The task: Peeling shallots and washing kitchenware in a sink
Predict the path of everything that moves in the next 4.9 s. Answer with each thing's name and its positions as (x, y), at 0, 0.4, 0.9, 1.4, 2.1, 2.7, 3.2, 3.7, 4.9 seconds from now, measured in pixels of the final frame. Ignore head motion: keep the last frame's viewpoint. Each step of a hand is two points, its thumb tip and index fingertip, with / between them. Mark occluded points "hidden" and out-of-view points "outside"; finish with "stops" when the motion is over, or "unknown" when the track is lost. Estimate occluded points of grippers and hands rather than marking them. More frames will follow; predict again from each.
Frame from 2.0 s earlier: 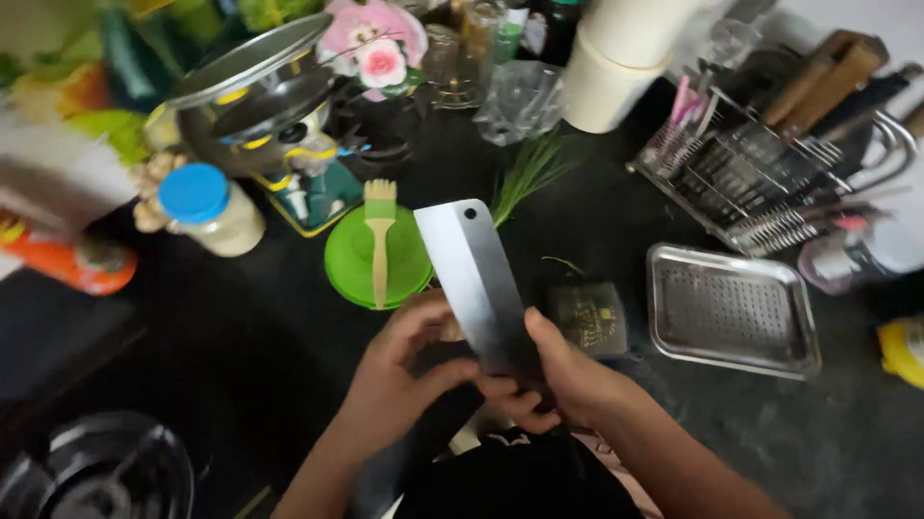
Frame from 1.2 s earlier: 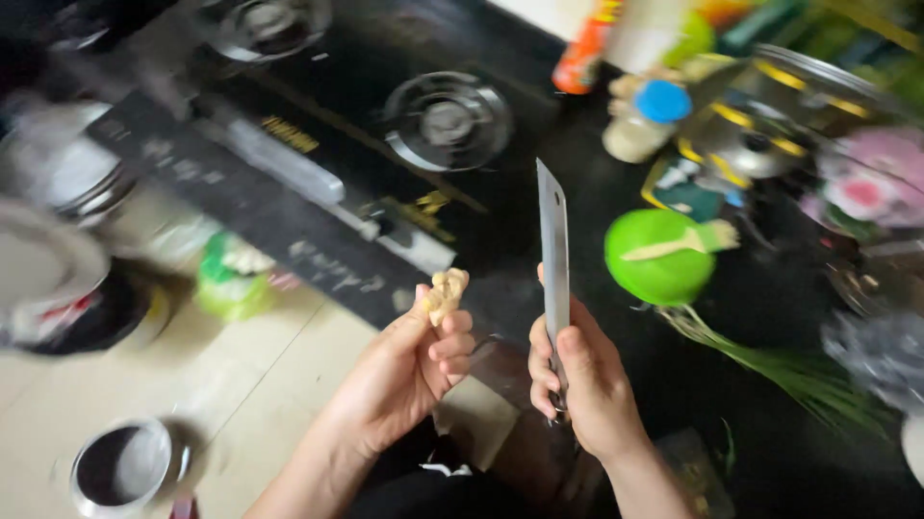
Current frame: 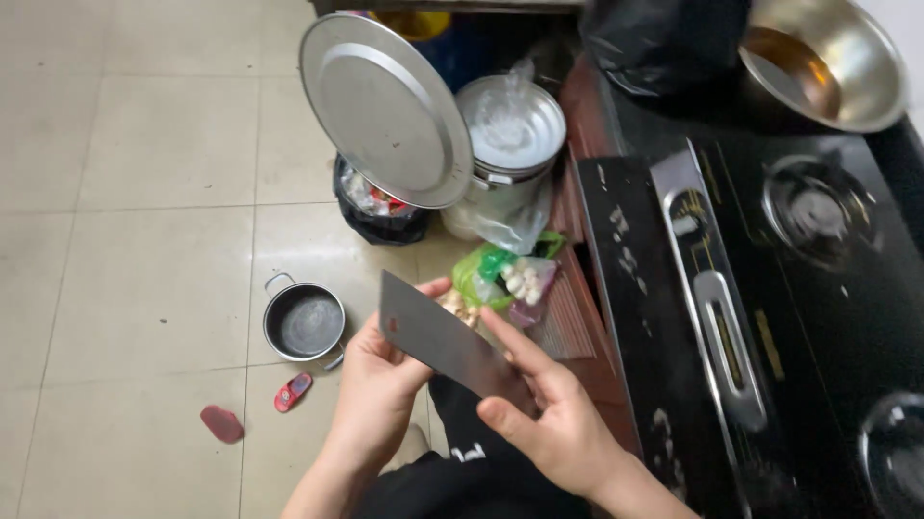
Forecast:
steel cleaver with dark handle: (462, 353) (402, 134) (182, 6) outside outside outside outside outside outside
small piece of ginger: (458, 306) (405, 112) (204, 16) outside outside outside outside outside outside
left hand: (457, 335)/(442, 283) (417, 120)/(392, 105) (230, 34)/(210, 28) outside outside outside outside outside outside
right hand: (483, 396)/(484, 306) (427, 160)/(416, 95) (220, 26)/outside outside outside outside outside outside outside

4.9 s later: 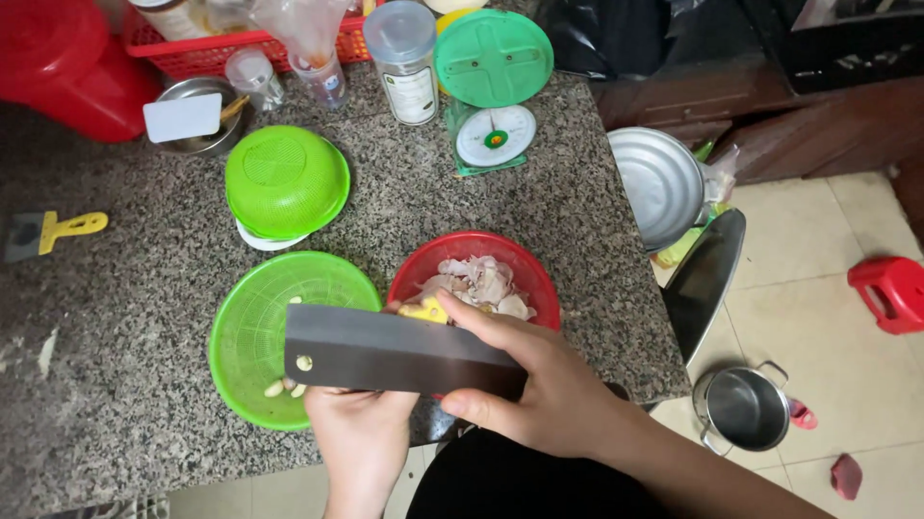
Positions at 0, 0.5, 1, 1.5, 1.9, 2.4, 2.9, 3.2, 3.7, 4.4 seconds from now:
steel cleaver with dark handle: (419, 355) (409, 376) (410, 365) (408, 355) (407, 339) (412, 302) (477, 268) (457, 290) (449, 303) (411, 352)
small piece of ginger: (426, 308) (418, 319) (424, 315) (434, 314) (443, 306) (446, 288) (419, 294) (418, 296) (393, 322) (415, 315)
left hand: (430, 357)/(404, 323) (419, 360)/(395, 328) (418, 364)/(402, 343) (425, 362)/(418, 352) (427, 363)/(414, 382) (438, 337)/(416, 355) (420, 319)/(398, 285) (414, 319)/(397, 285) (380, 333)/(377, 289) (417, 339)/(396, 297)
right hand: (453, 405)/(443, 297) (451, 419)/(433, 297) (444, 412)/(433, 304) (438, 404)/(445, 310) (438, 388)/(448, 297) (443, 350)/(447, 284) (506, 289)/(507, 349) (487, 324)/(486, 273) (488, 340)/(487, 292) (436, 407)/(429, 321)

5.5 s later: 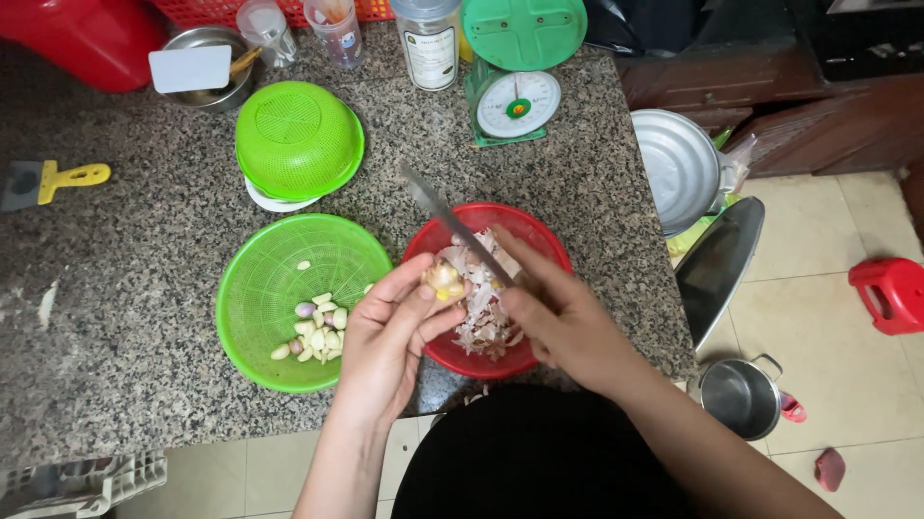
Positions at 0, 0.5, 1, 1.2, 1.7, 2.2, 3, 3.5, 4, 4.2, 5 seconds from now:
steel cleaver with dark handle: (474, 245) (429, 309) (435, 294) (463, 234) (429, 289) (476, 253) (465, 263) (450, 274) (482, 288) (470, 300) (466, 353)
small piece of ginger: (445, 281) (441, 277) (440, 275) (439, 275) (445, 269) (427, 270) (437, 283) (433, 288) (306, 319) (321, 298) (321, 298)
left hand: (431, 293)/(431, 259) (434, 306)/(419, 255) (447, 314)/(439, 315) (443, 294)/(431, 250) (443, 293)/(421, 255) (430, 285)/(413, 245) (426, 292)/(427, 252) (422, 302)/(420, 261) (283, 347)/(269, 337) (372, 362)/(380, 355) (447, 346)/(474, 373)
right hand: (503, 301)/(494, 236) (459, 359)/(453, 269) (465, 343)/(461, 268) (499, 285)/(478, 253) (462, 340)/(451, 265) (513, 277)/(471, 284) (497, 266)/(492, 326) (489, 295)/(459, 312) (505, 313)/(510, 262) (499, 335)/(484, 296) (501, 398)/(494, 322)

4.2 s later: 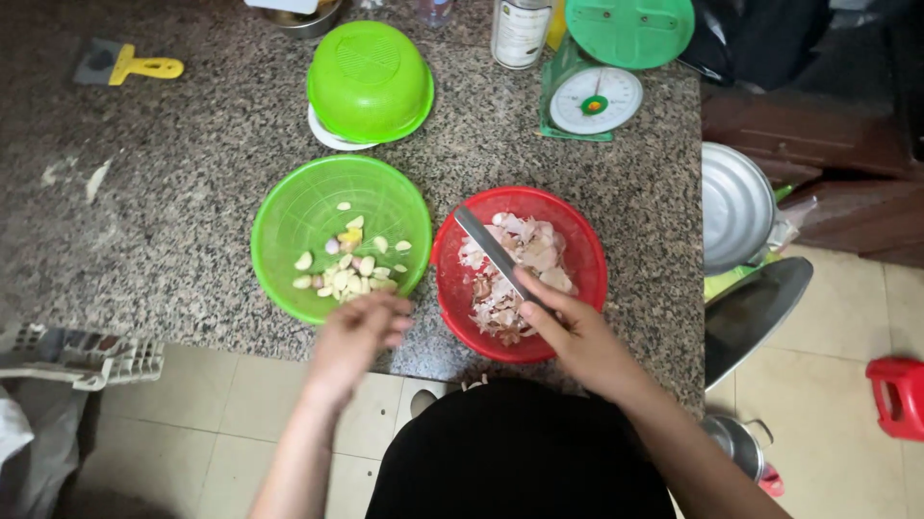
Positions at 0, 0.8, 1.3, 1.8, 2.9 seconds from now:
steel cleaver with dark handle: (505, 264) (485, 316) (629, 235) (610, 220) (667, 251)
red plastic basket: (520, 274) (520, 274) (520, 274) (519, 270) outside
large round metal tray: (754, 317) (754, 317) (754, 317) (754, 317) (821, 388)
left hand: (391, 302)/(398, 299) (466, 307)/(484, 340) (445, 329)/(436, 318) (472, 322)/(466, 313) (825, 407)/(808, 394)
right hand: (524, 306)/(517, 266) (505, 369)/(517, 296) (635, 273)/(650, 252) (622, 264)/(625, 249) outside

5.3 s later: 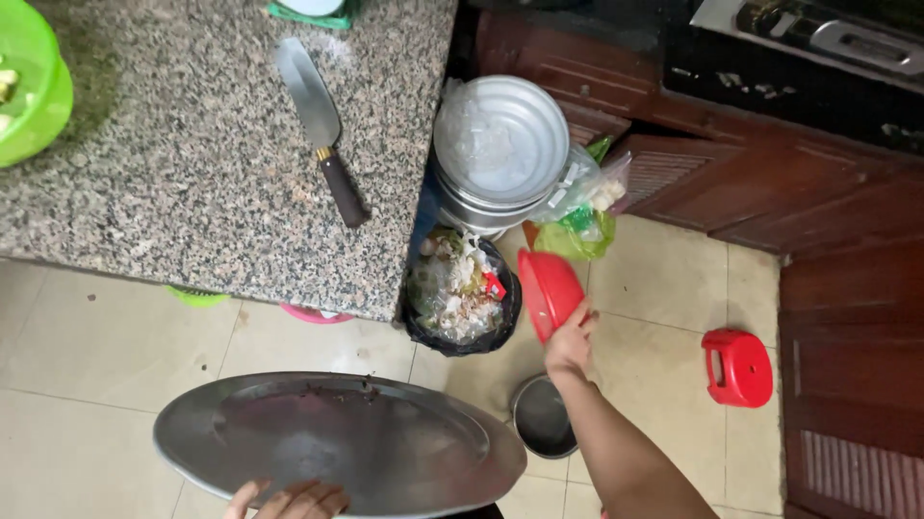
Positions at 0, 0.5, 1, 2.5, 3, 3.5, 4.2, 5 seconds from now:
red plastic basket: (550, 294) (543, 239) (504, 143) hidden hidden hidden hidden hidden
large round metal tray: (341, 444) (337, 459) (373, 484) outside outside outside outside outside
left hand: (324, 500)/(344, 491) (327, 509)/(348, 499) (357, 514)/(380, 502) unknown
right hand: (557, 337)/(585, 297) (548, 281)/(552, 268) (508, 305)/(514, 308) outside outside outside outside outside

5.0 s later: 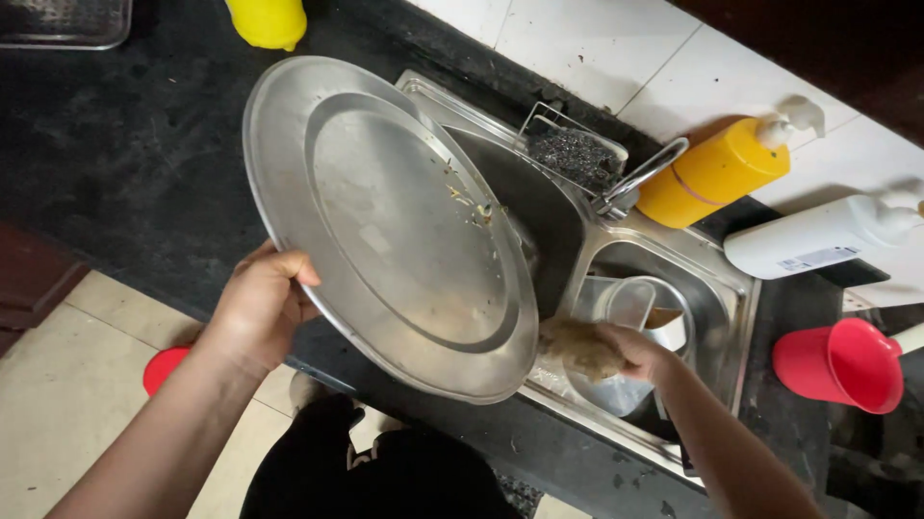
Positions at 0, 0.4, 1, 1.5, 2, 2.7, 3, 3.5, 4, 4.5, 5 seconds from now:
large round metal tray: (393, 228) (420, 234) (418, 245) (413, 245) (417, 245) (390, 243) (381, 231) (384, 248) (387, 244) (382, 247) (377, 236)
brown dish scrubbing cloth: (580, 347) (625, 250) (600, 239) (517, 226) (393, 245) (362, 192) (447, 176) (510, 253) (514, 232) (437, 245) (488, 230)
left hand: (316, 277)/(321, 237) (365, 287)/(361, 252) (367, 295)/(362, 274) (367, 291)/(363, 268) (340, 252)/(374, 271) (323, 241)/(280, 206) (318, 219)/(286, 178) (301, 241)/(267, 209) (299, 232)/(263, 203) (294, 245)/(265, 214) (286, 243)/(265, 217)
right hand: (589, 322)/(578, 333) (642, 217)/(621, 224) (599, 212)/(605, 214) (534, 189)/(502, 198) (397, 266)/(383, 250) (374, 191)/(376, 164) (434, 156)/(439, 150) (501, 248)/(504, 254) (519, 204)/(526, 208) (437, 226)/(433, 211) (482, 219)/(489, 206)

